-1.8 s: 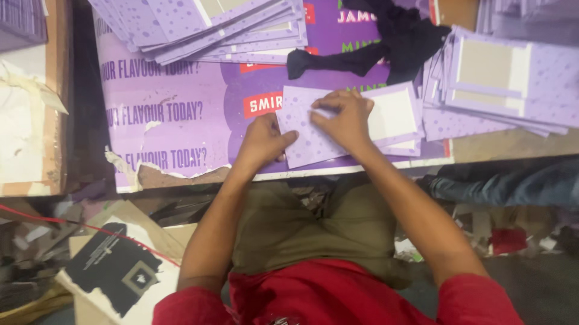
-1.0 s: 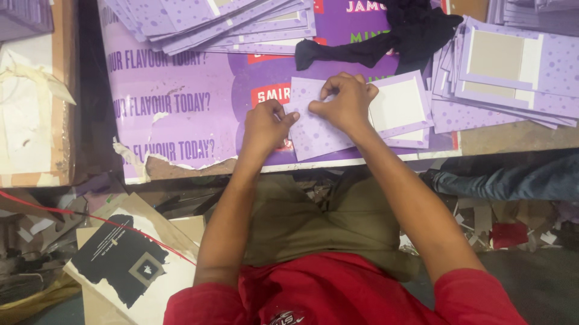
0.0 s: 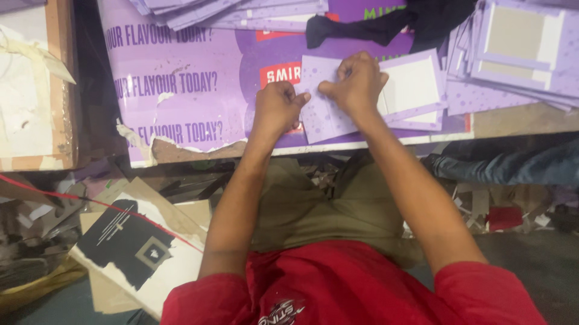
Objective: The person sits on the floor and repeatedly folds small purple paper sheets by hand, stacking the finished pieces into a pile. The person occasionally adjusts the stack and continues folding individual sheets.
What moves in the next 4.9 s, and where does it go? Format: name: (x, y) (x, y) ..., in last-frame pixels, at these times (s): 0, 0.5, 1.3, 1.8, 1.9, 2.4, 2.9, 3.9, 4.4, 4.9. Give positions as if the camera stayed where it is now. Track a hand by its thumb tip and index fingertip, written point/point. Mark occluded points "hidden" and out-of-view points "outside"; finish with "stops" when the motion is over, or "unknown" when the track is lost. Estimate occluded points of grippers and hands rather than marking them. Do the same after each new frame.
purple dotted paper sheet with white panel: (371, 97) (372, 97) (385, 92) (393, 95) (395, 93) (369, 78) outside stops
left hand: (308, 95)/(295, 107) (307, 95)/(294, 107) (311, 91)/(300, 94) (305, 98)/(292, 101) (311, 100)/(298, 99) (288, 101)/(270, 76) (275, 20)/outside (336, 85)/(322, 63) (319, 97)/(309, 82) (313, 93)/(301, 83)
right hand: (325, 87)/(343, 83) (336, 140)/(356, 138) (325, 89)/(343, 84) (325, 99)/(339, 85) (326, 100)/(339, 85) (358, 91)/(375, 77) (379, 108)/(400, 86) (373, 108)/(390, 87) (352, 78)/(367, 67) (348, 100)/(365, 97)

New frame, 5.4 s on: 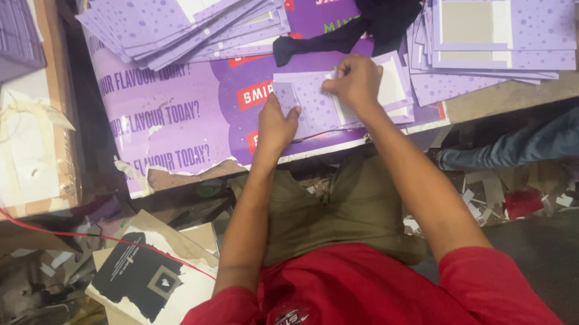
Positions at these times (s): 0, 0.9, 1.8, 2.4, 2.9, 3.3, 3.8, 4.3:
purple dotted paper sheet with white and grey panel: (342, 97) (367, 81) (342, 97) (340, 99) (340, 102) stops
left hand: (298, 109)/(283, 98) (386, 88)/(362, 71) (288, 120)/(276, 137) (287, 119)/(278, 134) (289, 119)/(279, 133) (288, 118)/(279, 132) (289, 116)/(282, 128) (287, 111)/(278, 119)
right hand: (326, 87)/(342, 83) (342, 118)/(346, 94) (300, 105)/(310, 102) (303, 114)/(315, 110) (299, 98)/(310, 96) (308, 133)/(317, 131) (309, 137)/(301, 118) (311, 118)/(298, 102)

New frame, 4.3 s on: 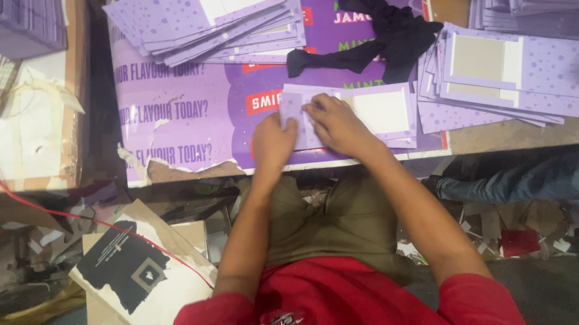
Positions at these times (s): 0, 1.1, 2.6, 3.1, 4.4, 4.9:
purple dotted paper sheet with white and grey panel: (348, 116) outside (187, 9) stops
purple dotted paper sheet with white and grey panel: (351, 115) (351, 117) (372, 111) (355, 117) (366, 115) (362, 116)
left hand: (294, 117)/(285, 124) (156, 28)/(133, 10) (366, 123)/(354, 89) (302, 123)/(298, 106) (323, 125)/(310, 105) (324, 130)/(314, 110)
right hand: (317, 126)/(306, 109) (364, 116)/(376, 88) (346, 105)/(359, 104) (344, 126)/(357, 115) (327, 145)/(321, 119) (327, 149)/(322, 125)

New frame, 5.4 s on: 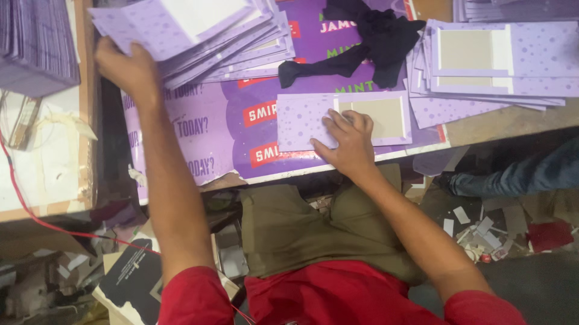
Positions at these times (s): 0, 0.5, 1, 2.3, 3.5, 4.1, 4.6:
purple dotted paper sheet with grey panel: (344, 121) (346, 120) (349, 117) (340, 122) (336, 127) (358, 126) (336, 134)
left hand: (133, 43)/(124, 30) (299, 109)/(280, 98) (320, 114)/(310, 101) (289, 136)/(271, 141) (288, 139)/(272, 142) (353, 139)/(335, 121) (284, 153)/(281, 141)
right hand: (315, 142)/(326, 120) (336, 127)/(343, 115) (336, 125)/(340, 114) (332, 128)/(345, 125) (333, 122)/(349, 120) (344, 113)/(352, 112) (324, 119)/(335, 110)

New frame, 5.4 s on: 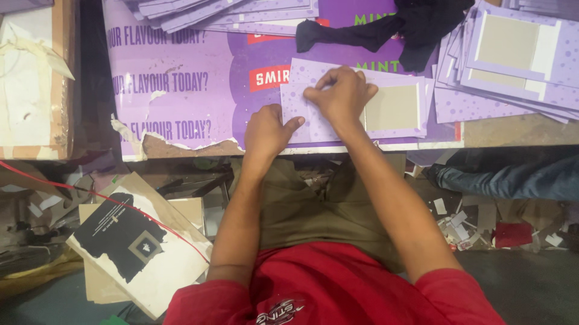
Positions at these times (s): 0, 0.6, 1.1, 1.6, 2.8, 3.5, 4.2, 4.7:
purple dotted paper sheet with grey panel: (353, 111) (350, 109) (353, 111) (286, 41) outside stops
left hand: (303, 121)/(279, 129) (298, 117)/(281, 128) (318, 121)/(307, 101) (233, 59)/(220, 43) (307, 70)/(294, 50) (297, 100)/(289, 86) stops
right hand: (309, 95)/(319, 94) (308, 127)/(321, 128) (313, 147)/(312, 132) (331, 135)/(349, 111) (352, 116)/(361, 113) (347, 105)/(358, 104) (346, 66)/(361, 68) (346, 116)/(360, 121)

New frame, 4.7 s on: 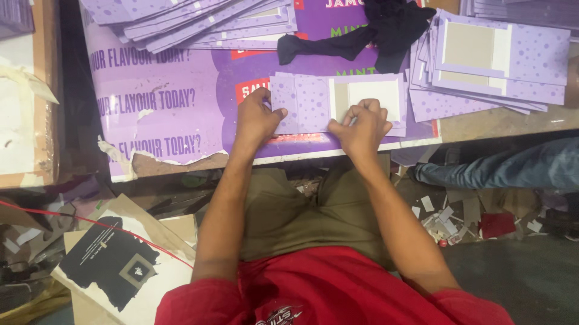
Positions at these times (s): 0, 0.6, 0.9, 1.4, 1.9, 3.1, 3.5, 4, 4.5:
purple dotted paper sheet with white and grey panel: (337, 104) (339, 104) (339, 101) (361, 93) (337, 103) (348, 105) (341, 105) stops
left hand: (284, 111)/(274, 102) (285, 112)/(274, 98) (283, 110)/(273, 97) (356, 101)/(344, 81) (280, 112)/(270, 101) (290, 110)/(271, 111) (293, 105)/(287, 100) (280, 100)/(271, 95) (285, 112)/(273, 122)
right hand: (333, 125)/(346, 129) (335, 130)/(350, 132) (331, 99)/(346, 100) (347, 85)/(352, 84) (330, 96)/(335, 78) (313, 137)/(305, 127) (303, 133)/(295, 122) (298, 103)/(300, 90) (300, 106)/(310, 101)

